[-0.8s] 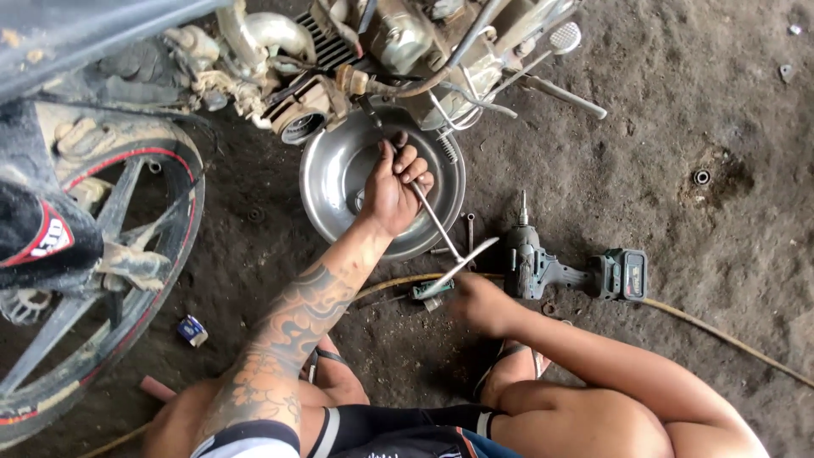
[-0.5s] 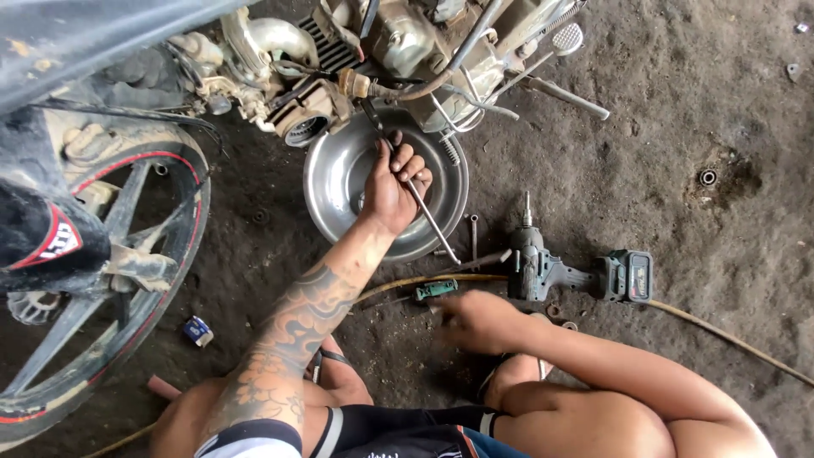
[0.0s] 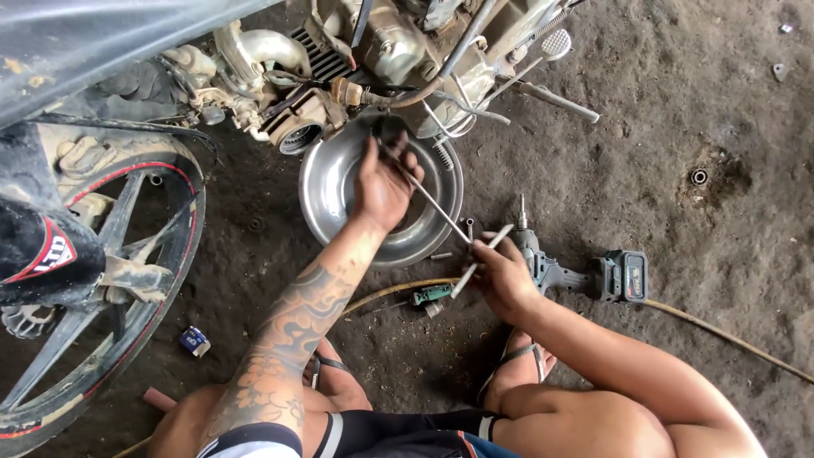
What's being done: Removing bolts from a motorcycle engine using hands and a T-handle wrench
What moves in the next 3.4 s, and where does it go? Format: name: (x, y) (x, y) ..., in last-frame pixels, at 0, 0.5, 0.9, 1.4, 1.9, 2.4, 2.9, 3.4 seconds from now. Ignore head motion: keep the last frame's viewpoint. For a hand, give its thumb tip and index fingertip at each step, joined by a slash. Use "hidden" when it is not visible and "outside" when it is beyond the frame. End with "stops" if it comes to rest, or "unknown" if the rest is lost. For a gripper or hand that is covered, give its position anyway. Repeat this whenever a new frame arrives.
metal T-handle wrench: (445, 216) (461, 224) (465, 226) (501, 243) (489, 218) (504, 184) stops
small engine bolt: hidden hidden (384, 130) (390, 216) (451, 245) hidden hidden hidden
left hand: (370, 137)/(392, 128) (353, 105)/(359, 107) (368, 130)/(380, 132) (392, 225)/(392, 215) (447, 256)/(451, 251) (479, 259)/(482, 252) (484, 254)/(473, 231) (470, 244)/(467, 239)
right hand: (475, 243)/(480, 237) (509, 262)/(512, 253) (515, 261)/(519, 252) (559, 266)/(567, 261) (484, 286)/(492, 276) (482, 312)/(480, 290) (483, 334)/(481, 321) (537, 384)/(535, 371)

